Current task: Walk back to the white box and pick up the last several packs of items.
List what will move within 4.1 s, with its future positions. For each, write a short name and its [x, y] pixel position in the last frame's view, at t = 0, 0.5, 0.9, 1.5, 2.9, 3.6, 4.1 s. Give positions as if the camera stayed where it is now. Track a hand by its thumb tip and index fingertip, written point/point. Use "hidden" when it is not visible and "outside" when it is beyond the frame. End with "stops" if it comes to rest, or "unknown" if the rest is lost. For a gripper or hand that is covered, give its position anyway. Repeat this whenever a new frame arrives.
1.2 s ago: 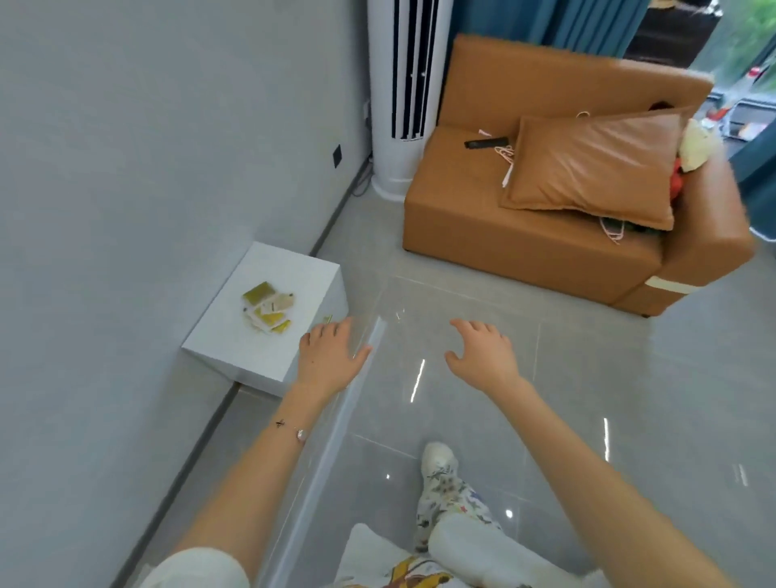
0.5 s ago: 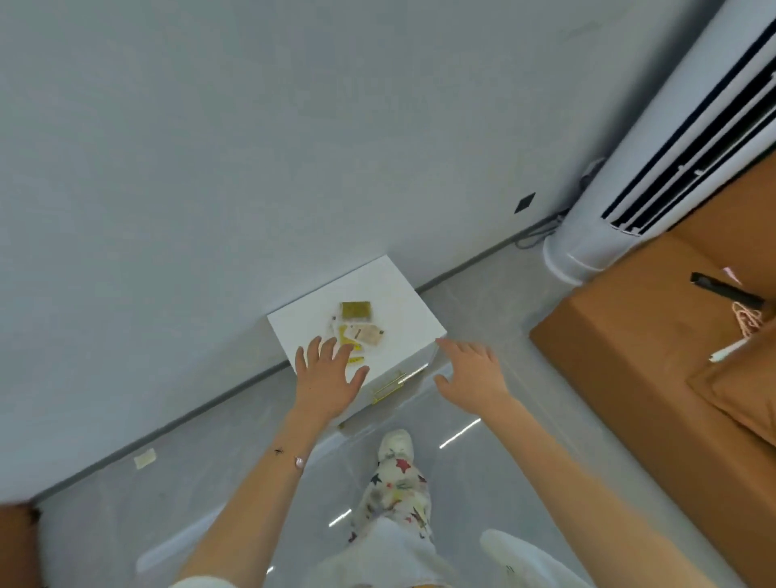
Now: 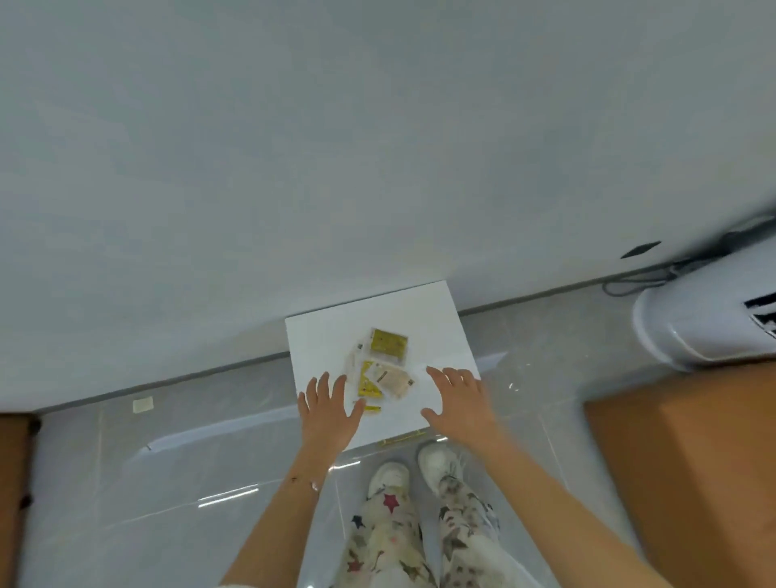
bunch of yellow and white packets: [366, 383] [366, 383] [361, 376] [359, 375] [361, 402] [361, 407] [350, 405]
bunch of olive-yellow and white packets: [389, 360] [389, 360] [385, 364] [384, 376] [403, 374] [407, 383] [404, 384]
left hand: [366, 395]/[341, 374] [362, 394]/[338, 386] [373, 387]/[349, 378] [370, 387]/[356, 370] [356, 415]/[343, 403] [351, 416]/[348, 409] [337, 418]/[339, 418]
right hand: [423, 403]/[430, 361] [387, 379]/[400, 333] [392, 385]/[400, 356] [380, 394]/[394, 355] [410, 378]/[413, 363] [412, 384]/[414, 367] [411, 382]/[407, 364]

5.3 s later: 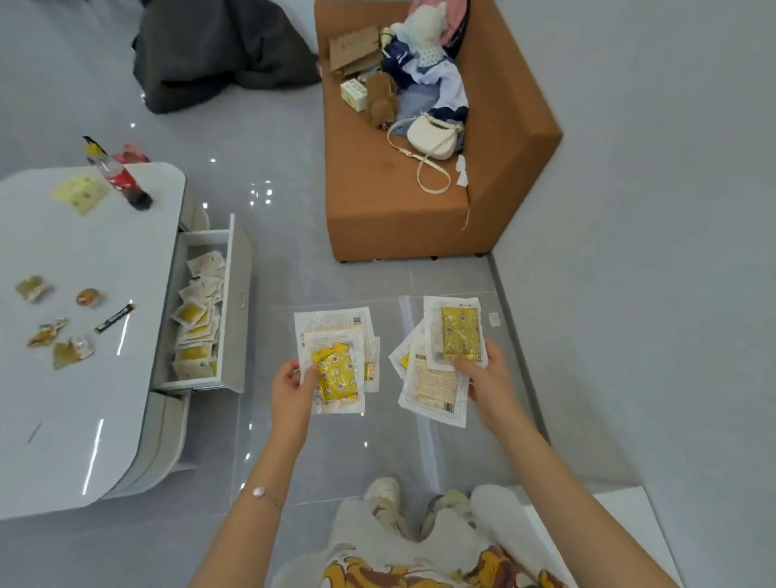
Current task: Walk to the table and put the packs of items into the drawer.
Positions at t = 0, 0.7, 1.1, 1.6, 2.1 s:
bunch of yellow and white packets: [336, 360] [243, 264] [188, 270] [146, 266] [192, 322]
bunch of olive-yellow and white packets: [443, 356] [318, 206] [231, 200] [182, 199] [205, 252]
left hand: [316, 366]/[315, 363] [229, 277]/[224, 276] [181, 287]/[177, 283] [132, 278]/[134, 280] [194, 328]/[191, 329]
right hand: [451, 361]/[460, 339] [325, 203]/[322, 190] [235, 196]/[231, 187] [181, 195]/[183, 189] [209, 251]/[204, 244]

